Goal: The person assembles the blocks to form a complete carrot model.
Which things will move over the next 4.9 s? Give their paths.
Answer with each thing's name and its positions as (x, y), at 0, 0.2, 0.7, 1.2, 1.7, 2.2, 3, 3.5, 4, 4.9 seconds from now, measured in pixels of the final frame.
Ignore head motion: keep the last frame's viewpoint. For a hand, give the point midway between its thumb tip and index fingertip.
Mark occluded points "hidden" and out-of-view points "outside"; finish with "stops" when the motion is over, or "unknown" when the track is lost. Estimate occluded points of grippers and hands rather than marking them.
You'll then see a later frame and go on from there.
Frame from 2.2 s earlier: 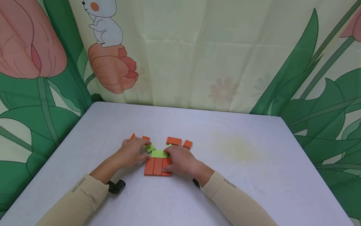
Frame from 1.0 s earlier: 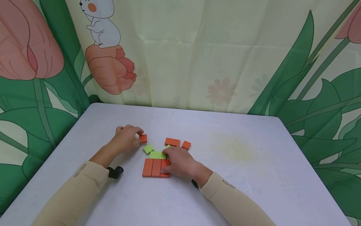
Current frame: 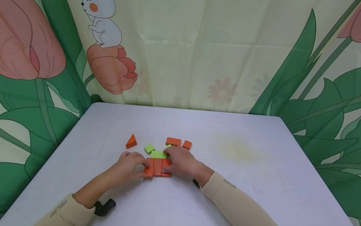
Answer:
small orange square block: (148, 172) (149, 177) (151, 180) stops
small orange square block: (187, 144) (187, 144) (187, 144) (187, 144) (187, 144) (187, 144) (187, 144) (186, 147) (188, 152) (167, 176)
left hand: (148, 173) (149, 178) (151, 181) (151, 181) (153, 179) (151, 161) stops

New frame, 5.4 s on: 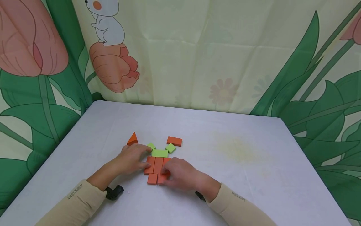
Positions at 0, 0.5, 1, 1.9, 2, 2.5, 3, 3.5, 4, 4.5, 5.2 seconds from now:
orange rectangular block: (175, 141) (175, 141) (175, 141) (175, 141) (175, 141) (175, 141) (176, 141) (179, 144) (183, 147) (187, 155) (166, 180)
right hand: (165, 180) (164, 180) (164, 179) (166, 171) (169, 165) (179, 147) (181, 147) (182, 145) (187, 148) (191, 155) (171, 181)

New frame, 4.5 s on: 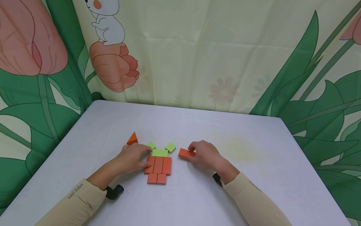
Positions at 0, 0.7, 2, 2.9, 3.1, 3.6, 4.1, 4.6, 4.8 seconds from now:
orange rectangular block: (187, 154) (167, 180) (156, 188) stops
left hand: (152, 159) (152, 159) (152, 160) (152, 159) (152, 159) (152, 159) (136, 142) (136, 137) (137, 137)
right hand: (191, 155) (171, 181) (161, 187) (162, 178) (161, 174) stops

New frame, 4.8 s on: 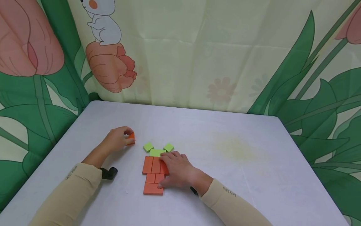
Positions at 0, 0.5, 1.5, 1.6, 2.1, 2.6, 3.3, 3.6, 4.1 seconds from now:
orange triangular block: (131, 137) (135, 146) (148, 193) (149, 194) (152, 198) stops
left hand: (135, 137) (138, 147) (152, 195) (153, 196) (157, 200) (157, 189) (156, 183) stops

